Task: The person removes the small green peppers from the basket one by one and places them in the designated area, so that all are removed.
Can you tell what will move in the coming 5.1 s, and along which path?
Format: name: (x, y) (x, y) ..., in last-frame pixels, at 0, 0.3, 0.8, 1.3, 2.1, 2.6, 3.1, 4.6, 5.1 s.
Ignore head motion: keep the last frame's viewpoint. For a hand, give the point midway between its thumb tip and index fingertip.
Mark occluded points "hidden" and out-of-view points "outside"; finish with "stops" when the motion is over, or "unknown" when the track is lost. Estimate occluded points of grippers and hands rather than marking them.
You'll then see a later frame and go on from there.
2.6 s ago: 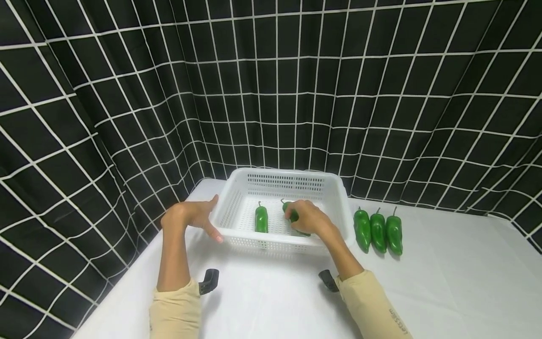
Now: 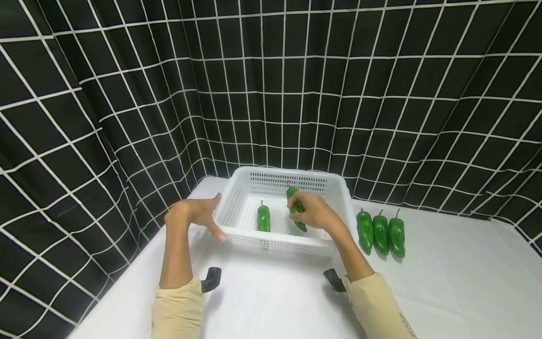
small green pepper: (296, 207) (300, 203) (314, 195) (338, 189) (372, 187) (391, 193) (414, 208) (416, 241) (416, 241)
right hand: (296, 213) (299, 208) (314, 198) (339, 187) (375, 181) (398, 186) (424, 201) (425, 239) unknown

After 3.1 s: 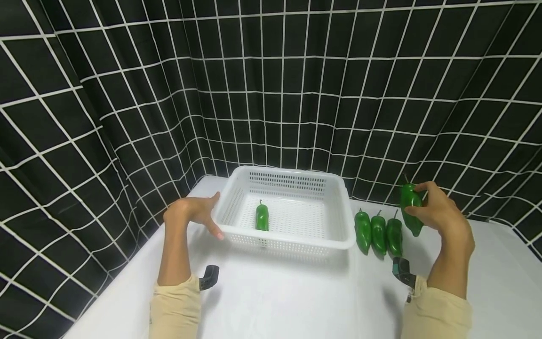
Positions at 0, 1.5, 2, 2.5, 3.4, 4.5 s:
small green pepper: (412, 208) (413, 241) stops
right hand: (422, 202) (423, 239) unknown

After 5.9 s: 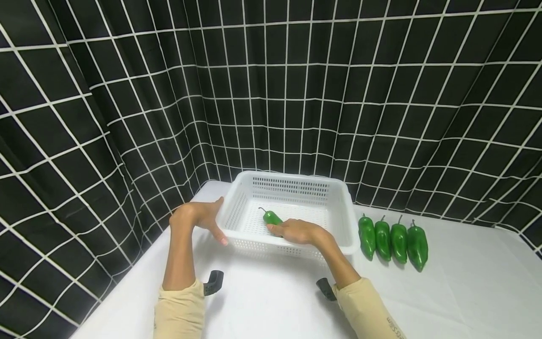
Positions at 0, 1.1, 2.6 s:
small green pepper: (276, 223) (281, 226) (335, 190)
right hand: (277, 227) (286, 237) (339, 185)

